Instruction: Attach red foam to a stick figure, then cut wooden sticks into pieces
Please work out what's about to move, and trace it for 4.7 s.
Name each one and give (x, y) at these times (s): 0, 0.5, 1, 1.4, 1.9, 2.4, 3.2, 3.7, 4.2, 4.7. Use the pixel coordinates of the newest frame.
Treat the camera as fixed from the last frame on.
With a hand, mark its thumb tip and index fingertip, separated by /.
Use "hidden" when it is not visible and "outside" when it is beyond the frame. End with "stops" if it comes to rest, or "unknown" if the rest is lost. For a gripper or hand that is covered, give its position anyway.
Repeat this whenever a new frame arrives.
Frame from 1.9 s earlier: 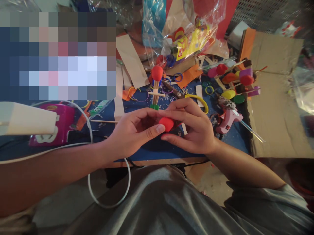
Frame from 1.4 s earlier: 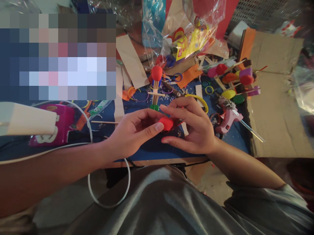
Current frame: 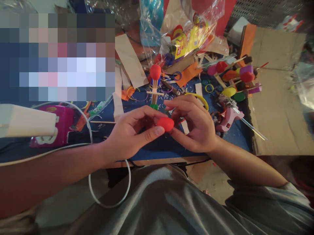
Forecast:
red foam clay lump: (166, 124) (166, 126) (167, 123) (165, 124) (165, 128) (167, 131) (172, 121) (170, 131) (164, 122) (165, 123)
left hand: (171, 132)/(165, 120) (172, 135)/(168, 124) (172, 136)/(168, 121) (173, 135)/(166, 123) (174, 138)/(169, 127) (173, 137)/(172, 129) (165, 138)/(180, 110) (169, 142)/(184, 128) (170, 135)/(169, 117) (171, 136)/(169, 120)
right hand: (166, 132)/(163, 107) (163, 132)/(160, 106) (161, 137)/(158, 116) (159, 141)/(156, 113) (160, 145)/(156, 114) (162, 147)/(163, 107) (164, 133)/(171, 93) (164, 144)/(161, 101) (163, 141)/(162, 110) (164, 137)/(159, 113)

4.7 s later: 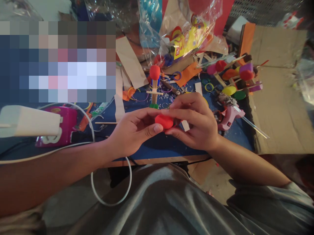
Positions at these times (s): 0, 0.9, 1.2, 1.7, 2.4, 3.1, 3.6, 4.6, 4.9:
red foam clay lump: (164, 121) (164, 122) (161, 123) (161, 119) (162, 125) (167, 135) (169, 135) (167, 130) (169, 131)
left hand: (170, 134)/(169, 119) (172, 137)/(170, 122) (174, 133)/(170, 123) (173, 128)/(169, 121) (173, 132)/(168, 128) (180, 146)/(172, 145) (180, 146)/(169, 148) (176, 132)/(165, 141) (172, 135)/(173, 132)
right hand: (163, 135)/(159, 112) (162, 129)/(158, 118) (161, 138)/(156, 119) (166, 137)/(159, 109) (161, 146)/(151, 113) (163, 158)/(152, 124) (161, 158)/(149, 128) (159, 154)/(149, 122) (162, 151)/(153, 122)

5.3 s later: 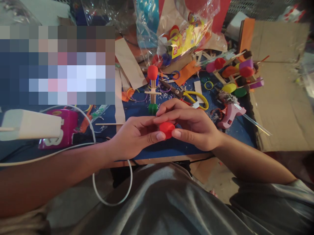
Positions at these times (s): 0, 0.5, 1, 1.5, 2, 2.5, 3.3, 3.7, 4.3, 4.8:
red foam clay lump: (167, 129) (166, 127) (166, 125) (165, 125) (168, 127) (166, 126) (166, 124) (169, 128) (162, 123) (165, 127)
left hand: (174, 140)/(172, 130) (170, 132)/(170, 133) (171, 136)/(171, 126) (172, 133)/(171, 126) (170, 126)/(172, 129) (175, 135)/(171, 132) (171, 123)/(169, 131) (171, 144)/(178, 115) (170, 136)/(169, 119) (172, 141)/(169, 124)
right hand: (169, 140)/(153, 123) (163, 133)/(155, 123) (167, 136)/(153, 117) (161, 139)/(149, 114) (160, 146)/(149, 116) (161, 136)/(149, 115) (159, 130)/(152, 117) (164, 135)/(153, 106) (162, 149)/(153, 107) (160, 149)/(151, 113)

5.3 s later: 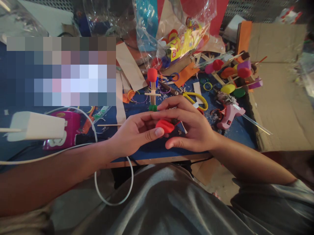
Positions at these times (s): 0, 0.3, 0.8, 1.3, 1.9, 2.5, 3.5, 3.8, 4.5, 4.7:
red foam clay lump: (165, 127) (167, 132) (169, 135) (170, 139) (169, 139) (169, 131) (171, 112) (165, 118) (168, 123) (169, 132)
wooden stick figure with red foam and blue and green caps: (153, 91) (153, 91) (153, 91) (153, 91) (153, 91) (153, 91) (153, 92) (156, 96) (152, 100) (151, 103)
left hand: (168, 137)/(171, 122) (169, 140)/(174, 126) (175, 148)/(170, 143) (177, 150)/(170, 148) (173, 140)/(171, 144) (167, 133)/(170, 129) (150, 113)/(143, 92) (153, 115)/(144, 93) (148, 110)/(140, 88) (154, 116)/(144, 85)
right hand: (163, 153)/(152, 117) (162, 152)/(153, 127) (161, 155)/(152, 130) (163, 162)/(152, 135) (160, 156)/(153, 135) (166, 149)/(152, 121) (160, 124)/(160, 109) (157, 129)/(155, 113) (160, 137)/(154, 119) (164, 147)/(155, 129)

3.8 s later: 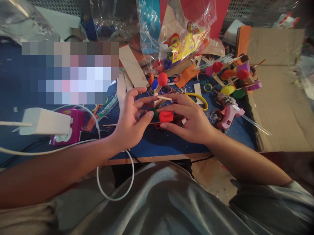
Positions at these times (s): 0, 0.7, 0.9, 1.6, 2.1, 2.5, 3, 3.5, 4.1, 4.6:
red foam clay lump: (166, 117) (169, 121) (170, 129) (173, 129) (184, 107) (172, 101) (168, 108) (170, 109) (200, 101) (188, 127)
wooden stick figure with red foam and blue and green caps: (158, 95) (154, 99) (153, 102) (150, 107) (153, 100) (144, 103) (141, 105) (141, 110) stops
left hand: (154, 114)/(147, 93) (150, 108)/(143, 88) (156, 115)/(146, 85) (155, 102)/(152, 93) (150, 98)/(143, 90) (141, 107)/(133, 99) (137, 110)/(132, 89) (139, 114)/(141, 92) (173, 143)/(156, 112) (197, 131)/(185, 129)
right hand: (158, 127)/(157, 112) (161, 135)/(156, 117) (165, 144)/(157, 126) (168, 144)/(160, 128) (176, 122)/(170, 106) (166, 113)/(165, 99) (163, 119)/(160, 106) (165, 125)/(161, 107) (191, 125)/(179, 95) (190, 152)/(163, 121)

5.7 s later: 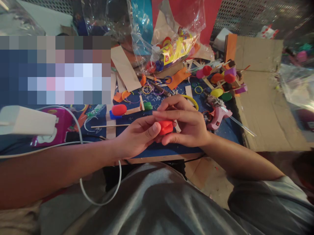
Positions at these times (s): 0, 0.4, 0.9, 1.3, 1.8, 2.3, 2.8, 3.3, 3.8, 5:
red foam clay lump: (165, 127) (165, 130) (166, 132) (166, 129) (165, 127) (165, 126) (162, 126) (162, 125) (161, 124) (158, 122)
left hand: (164, 123)/(165, 134) (167, 127)/(166, 136) (168, 130)/(165, 138) (169, 129)/(166, 137) (165, 122)/(168, 136) (167, 122)/(164, 137) (160, 121)/(164, 134) (164, 129)/(170, 132) (174, 132)/(169, 128) (174, 140)/(167, 129)
right hand: (162, 148)/(153, 115) (165, 134)/(152, 124) (167, 138)/(153, 126) (168, 131)/(154, 123) (168, 147)/(149, 116) (159, 149)/(149, 113) (157, 144)/(151, 118) (157, 137)/(154, 117) (158, 133)/(153, 123) (165, 131)/(160, 124)

